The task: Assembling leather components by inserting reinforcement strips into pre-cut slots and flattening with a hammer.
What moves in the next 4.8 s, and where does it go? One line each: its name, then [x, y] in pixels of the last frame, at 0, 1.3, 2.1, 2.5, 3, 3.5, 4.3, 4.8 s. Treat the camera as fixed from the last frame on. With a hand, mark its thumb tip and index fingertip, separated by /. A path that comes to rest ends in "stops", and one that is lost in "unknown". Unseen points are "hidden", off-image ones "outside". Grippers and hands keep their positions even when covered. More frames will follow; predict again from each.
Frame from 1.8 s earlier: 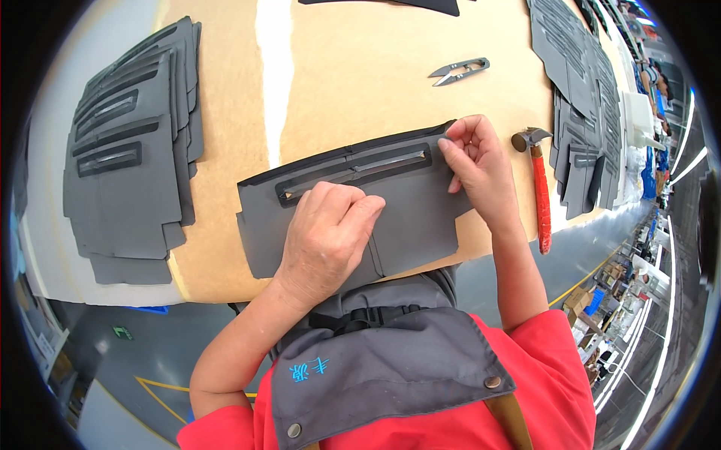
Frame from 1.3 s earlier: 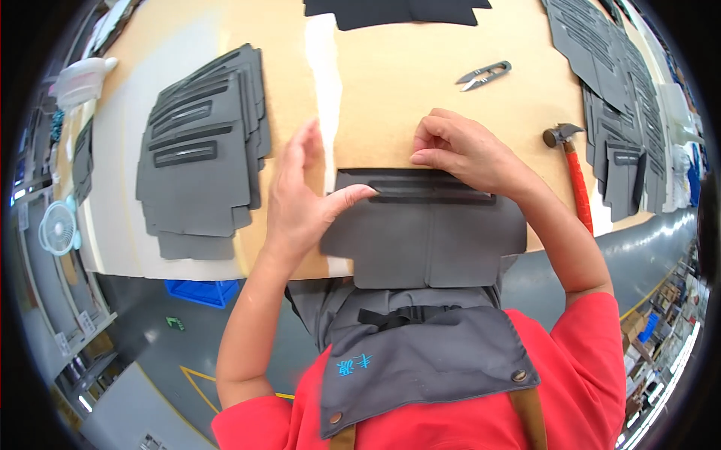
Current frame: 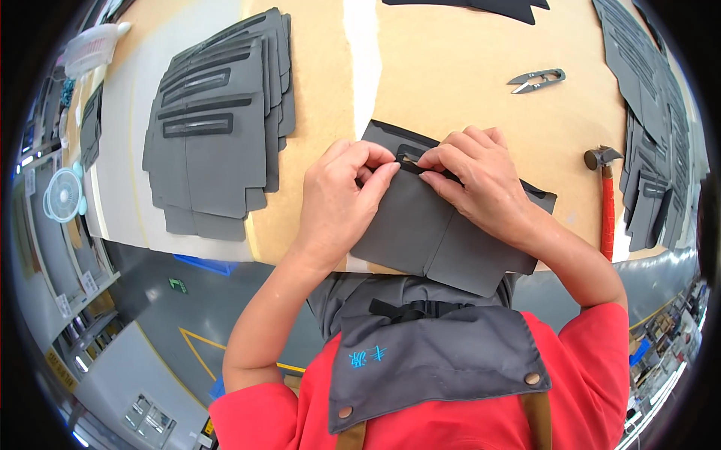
left hand: [389, 168]/[384, 163] [392, 159]/[379, 158] [380, 187]/[403, 161] [389, 202]/[415, 176] [394, 211]/[419, 181] [397, 211]/[422, 181] [417, 226]/[440, 193] [426, 233]/[447, 200]
right hand: [431, 178]/[432, 168] [435, 192]/[412, 166] [454, 191]/[435, 170] [461, 199]/[440, 177] [467, 203]/[449, 183] [467, 205]/[462, 191] [478, 217]/[464, 199] [484, 224]/[469, 204]

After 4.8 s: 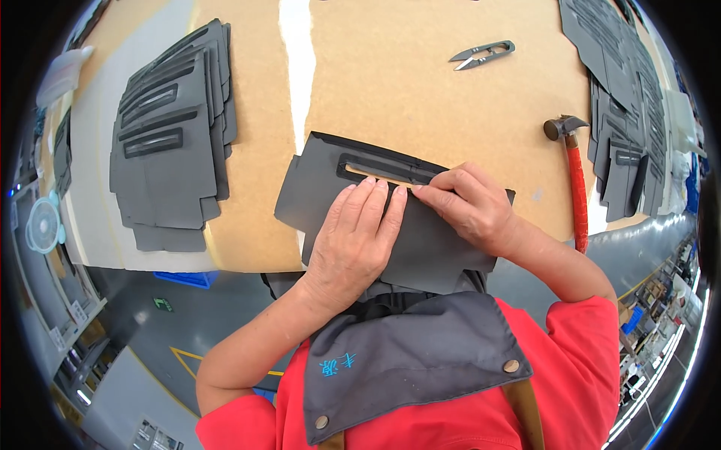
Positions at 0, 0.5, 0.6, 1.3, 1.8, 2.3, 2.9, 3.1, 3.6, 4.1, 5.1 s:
left hand: [380, 224]/[398, 188] [382, 228]/[403, 193] [381, 228]/[402, 193] [379, 228]/[402, 196] [375, 227]/[409, 196] [387, 230]/[416, 198] [406, 237]/[427, 203] [410, 237]/[432, 205] [421, 243]/[449, 211] [427, 242]/[455, 211] [357, 142]/[344, 142]
right hand: [442, 208]/[422, 190] [444, 206]/[431, 189] [442, 207]/[429, 193] [447, 215]/[430, 195] [451, 211]/[432, 194] [457, 216]/[438, 199] [468, 219]/[452, 204] [472, 221]/[457, 207] [482, 225]/[467, 210] [478, 230]/[468, 221] [400, 178]/[379, 159]

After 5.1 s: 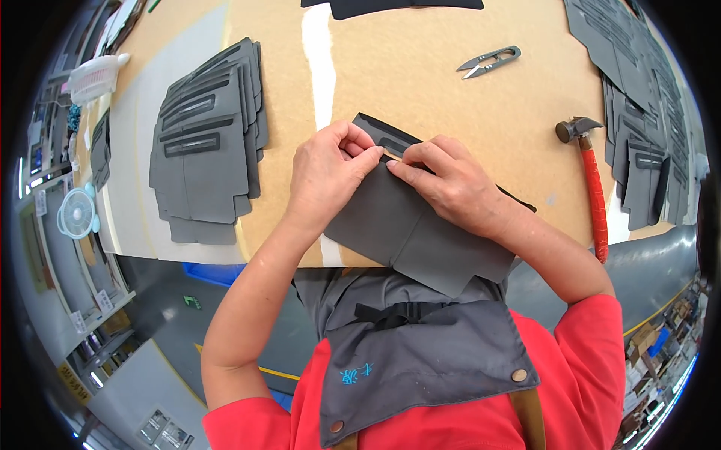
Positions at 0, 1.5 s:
left hand: [378, 150]/[366, 150] [369, 169]/[358, 157]

